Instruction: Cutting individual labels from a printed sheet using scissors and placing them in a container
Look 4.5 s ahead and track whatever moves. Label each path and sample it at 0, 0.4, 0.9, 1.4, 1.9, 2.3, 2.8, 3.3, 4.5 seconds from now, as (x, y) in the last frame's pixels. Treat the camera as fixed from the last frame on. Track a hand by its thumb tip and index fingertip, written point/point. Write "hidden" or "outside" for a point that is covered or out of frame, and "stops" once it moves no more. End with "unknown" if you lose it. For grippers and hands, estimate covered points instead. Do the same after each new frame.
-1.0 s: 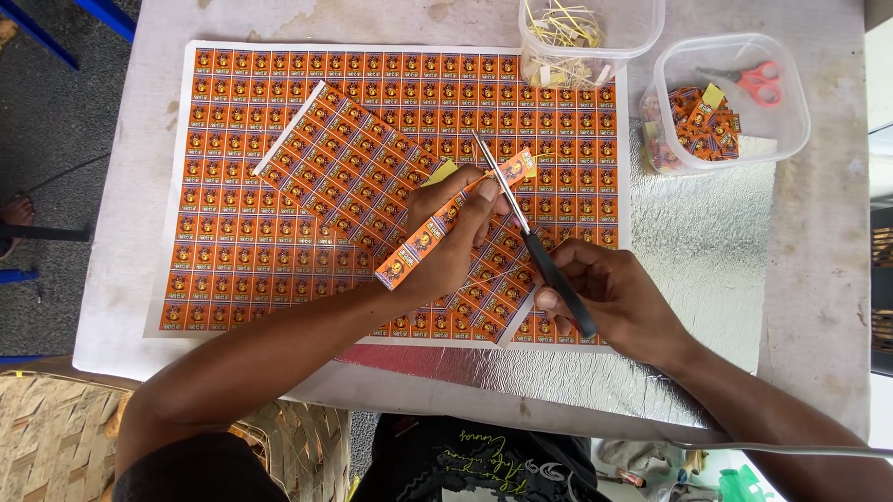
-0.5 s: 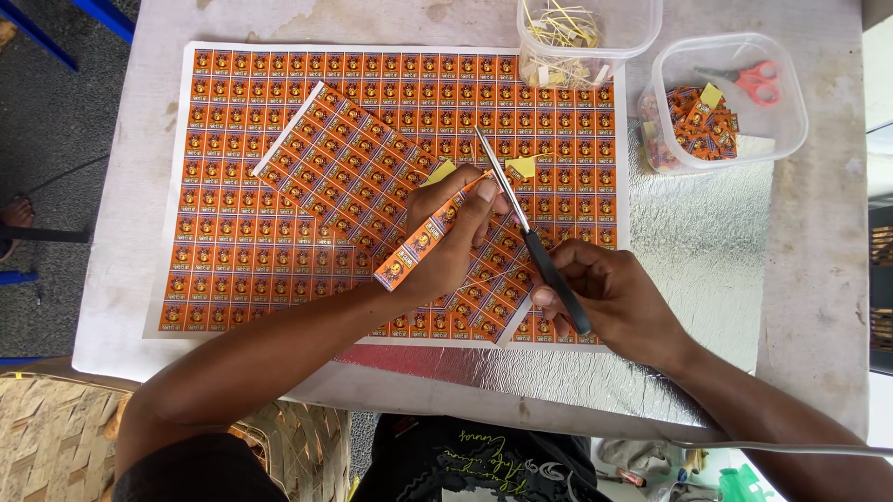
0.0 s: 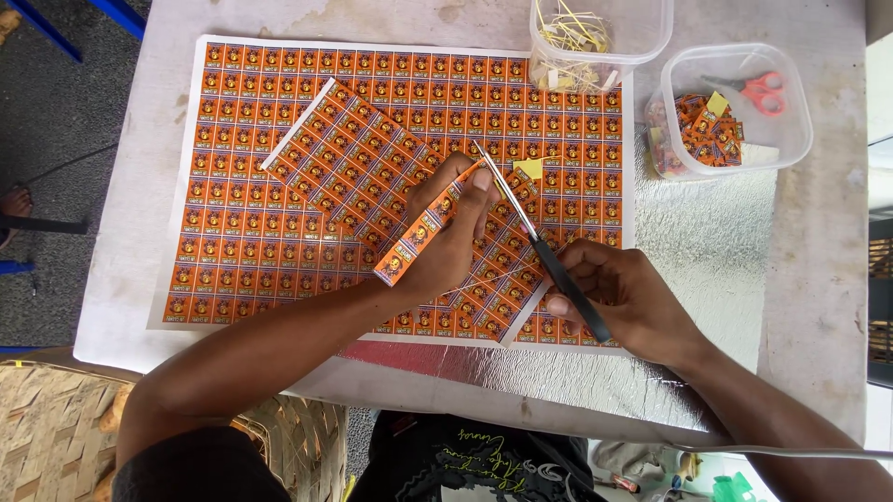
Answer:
left hand: (477, 176)/(497, 204) (483, 177)/(497, 206) (489, 176)/(503, 202) (488, 176)/(502, 202) (488, 179)/(502, 203) (485, 178)/(501, 204) (483, 180)/(500, 209) (483, 177)/(501, 210) (495, 186)/(511, 218)

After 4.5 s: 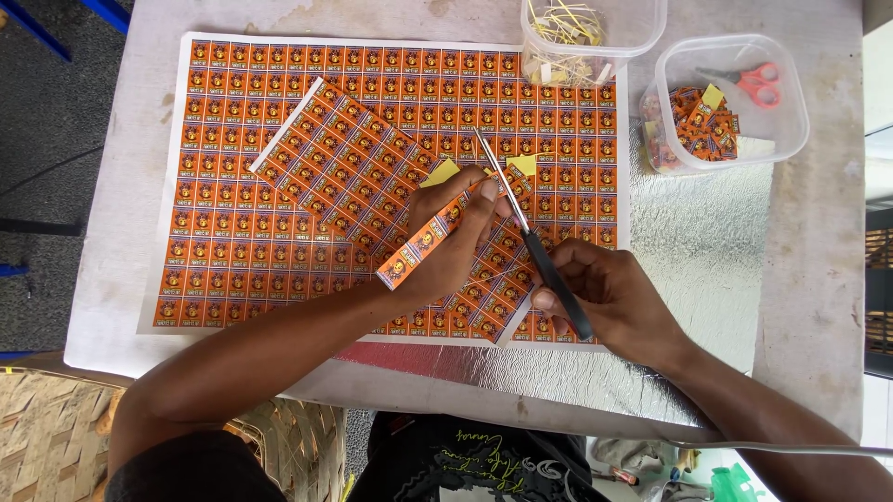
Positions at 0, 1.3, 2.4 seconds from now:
narrow strip of orange labels: (431, 234) (422, 224) (441, 210)
left hand: (487, 185)/(504, 217) (465, 175)/(486, 203) (478, 181)/(491, 201)

